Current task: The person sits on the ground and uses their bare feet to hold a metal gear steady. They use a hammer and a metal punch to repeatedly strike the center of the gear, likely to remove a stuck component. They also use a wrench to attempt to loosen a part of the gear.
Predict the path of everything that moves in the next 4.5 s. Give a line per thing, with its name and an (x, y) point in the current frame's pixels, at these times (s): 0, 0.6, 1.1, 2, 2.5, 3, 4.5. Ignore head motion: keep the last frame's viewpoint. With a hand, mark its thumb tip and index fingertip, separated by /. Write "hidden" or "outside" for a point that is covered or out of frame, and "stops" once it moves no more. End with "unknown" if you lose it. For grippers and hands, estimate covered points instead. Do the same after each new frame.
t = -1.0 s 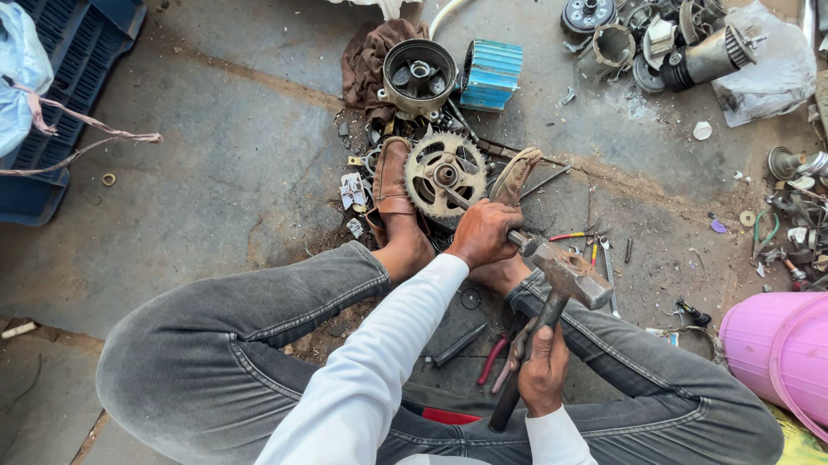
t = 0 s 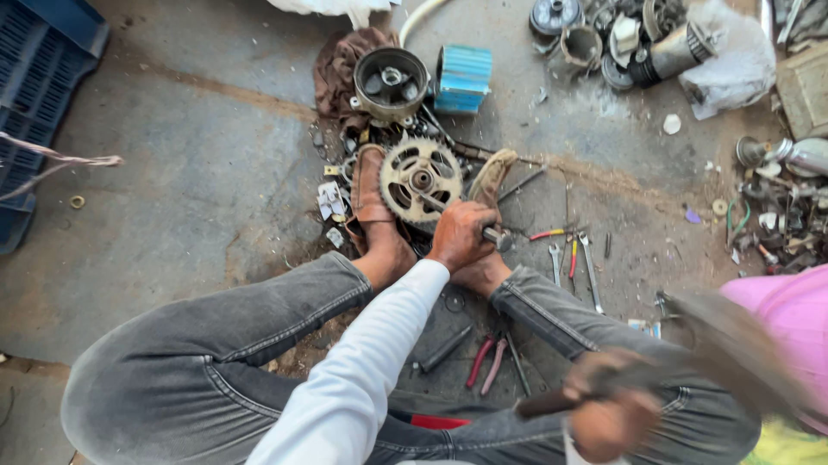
metal-handled hammer: (660, 368) (536, 316) (552, 291) (629, 251) (637, 273) stops
steel chisel punch: (466, 220) (469, 232) (453, 311) (535, 261) (530, 252) stops
small open-ended wrench: (555, 264) (555, 264) (555, 264) (560, 273) (562, 277) (562, 261) (420, 205)
left hand: (496, 233)/(494, 226) (486, 255)/(494, 237) (477, 346)/(484, 333) (540, 299)/(553, 286) (509, 255)/(518, 239) (428, 182)/(419, 149) (431, 166)/(416, 137)
right hand: (608, 362)/(586, 342) (538, 315)/(516, 315) (548, 289)/(543, 306) (619, 263)/(640, 258) (562, 296)/(566, 293) (541, 282)/(542, 277) (417, 213)/(408, 215)

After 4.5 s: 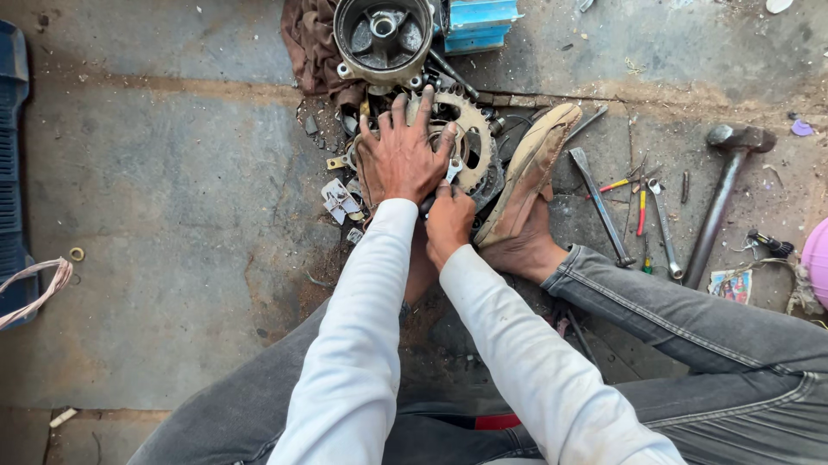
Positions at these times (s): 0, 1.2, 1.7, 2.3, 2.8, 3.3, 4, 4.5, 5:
small open-ended wrench: (446, 185) (442, 183) (443, 178) (444, 175) (444, 176) (471, 204) (446, 206) (433, 204) (433, 205)
left hand: (451, 125)/(426, 86) (445, 132)/(429, 71) (445, 131)/(428, 69) (444, 134)/(430, 72) (446, 135)/(428, 70) (455, 143)/(450, 76) (454, 157)/(437, 99) stops
right hand: (443, 181)/(433, 183) (440, 179)/(425, 197) (439, 178)/(424, 197) (437, 177)/(426, 196) (436, 180)/(426, 199) (455, 206)/(441, 215) (441, 216)/(430, 227) (428, 208)/(416, 216) (427, 208)/(415, 211)

